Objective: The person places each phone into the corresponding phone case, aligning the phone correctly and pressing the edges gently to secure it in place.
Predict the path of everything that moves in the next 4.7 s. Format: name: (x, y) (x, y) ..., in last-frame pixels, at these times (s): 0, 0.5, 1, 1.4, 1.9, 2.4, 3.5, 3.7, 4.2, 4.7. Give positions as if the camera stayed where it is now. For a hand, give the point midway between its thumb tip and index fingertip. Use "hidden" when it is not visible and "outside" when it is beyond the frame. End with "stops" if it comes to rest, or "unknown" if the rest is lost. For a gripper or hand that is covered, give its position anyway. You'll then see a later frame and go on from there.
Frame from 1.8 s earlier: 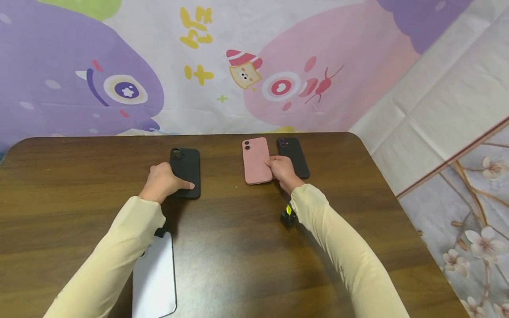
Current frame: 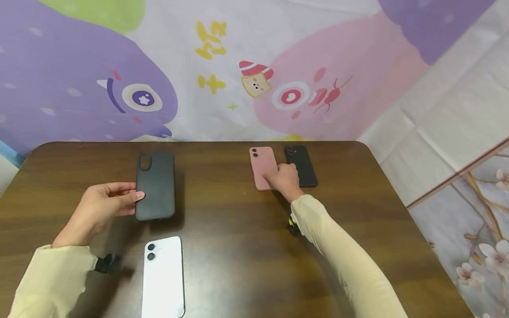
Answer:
black phone case: (155, 185) (139, 191) (132, 193) (132, 196) (133, 199) (128, 200) (130, 198) (130, 199) (136, 198) (154, 201)
white phone: (163, 279) (163, 279) (163, 279) (163, 279) (163, 280) (163, 279) (164, 284) (167, 283) (197, 244) (210, 228)
left hand: (144, 188) (129, 193) (122, 196) (120, 199) (121, 201) (117, 203) (122, 203) (122, 203) (122, 203) (143, 205)
right hand: (266, 174) (234, 186) (184, 231) (172, 247) (173, 256) (172, 251) (171, 254) (171, 253) (196, 220) (212, 206)

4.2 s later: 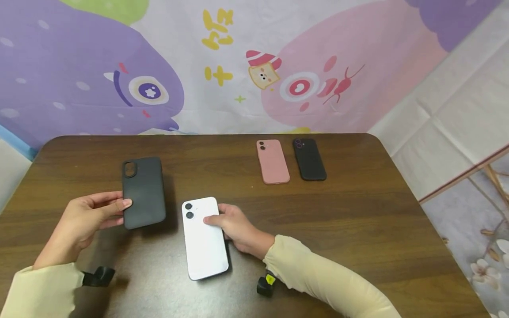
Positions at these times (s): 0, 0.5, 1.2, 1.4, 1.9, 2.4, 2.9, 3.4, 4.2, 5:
black phone case: (144, 192) (162, 195) (191, 207) (194, 208) (206, 212) (211, 214) (215, 214) (215, 214) (215, 222) (216, 222)
white phone: (204, 238) (218, 221) (219, 215) (219, 214) (222, 215) (218, 216) (216, 216) (215, 215) (215, 222) (216, 222)
left hand: (131, 197) (151, 199) (178, 208) (180, 209) (193, 212) (198, 215) (203, 215) (202, 214) (205, 212) (207, 216)
right hand: (203, 214) (219, 200) (224, 191) (226, 188) (227, 185) (229, 186) (230, 184) (221, 191) (220, 194) (218, 196)

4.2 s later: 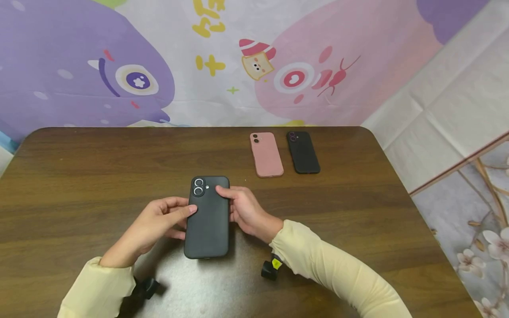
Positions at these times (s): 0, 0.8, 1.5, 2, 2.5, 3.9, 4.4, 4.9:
black phone case: (208, 216) (209, 217) (207, 204) (207, 205) (197, 190) (190, 184) (191, 188) (188, 189)
white phone: (208, 216) (209, 217) (207, 204) (207, 205) (197, 190) (190, 184) (191, 188) (188, 189)
left hand: (197, 206) (200, 210) (196, 200) (197, 194) (188, 186) (198, 190) (209, 196) (209, 197)
right hand: (213, 189) (211, 190) (211, 202) (211, 203) (215, 209) (218, 202) (217, 200) (215, 199)

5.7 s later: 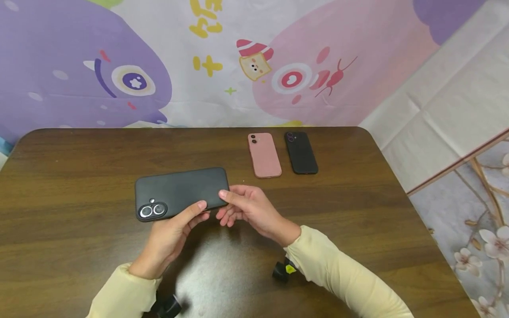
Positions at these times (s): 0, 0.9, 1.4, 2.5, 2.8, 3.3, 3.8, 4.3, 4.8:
black phone case: (182, 193) (185, 189) (182, 187) (188, 185) (190, 193) (191, 197) (208, 211) (214, 223) (214, 230)
white phone: (182, 193) (185, 189) (182, 187) (188, 185) (190, 193) (191, 197) (208, 211) (214, 223) (214, 230)
left hand: (204, 197) (204, 192) (202, 190) (204, 189) (200, 195) (202, 202) (210, 208) (215, 217) (215, 222)
right hand: (218, 197) (228, 200) (224, 200) (232, 200) (231, 189) (232, 195) (222, 198) (231, 189) (235, 190)

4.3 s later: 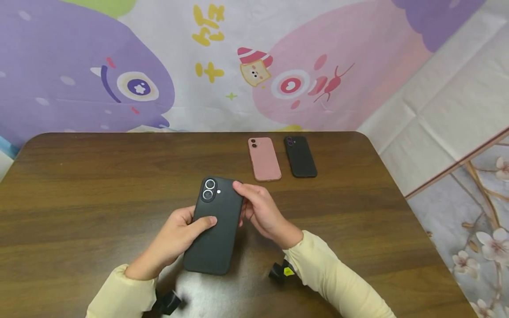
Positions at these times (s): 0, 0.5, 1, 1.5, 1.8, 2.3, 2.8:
black phone case: (215, 224) (215, 231) (212, 217) (219, 207) (211, 195) (210, 170) (210, 161)
white phone: (215, 224) (215, 231) (212, 217) (219, 207) (211, 195) (210, 170) (210, 161)
left hand: (216, 218) (216, 223) (215, 213) (216, 228) (214, 217) (200, 178) (200, 167)
right hand: (231, 191) (235, 192) (228, 201) (233, 194) (228, 203) (222, 177) (221, 167)

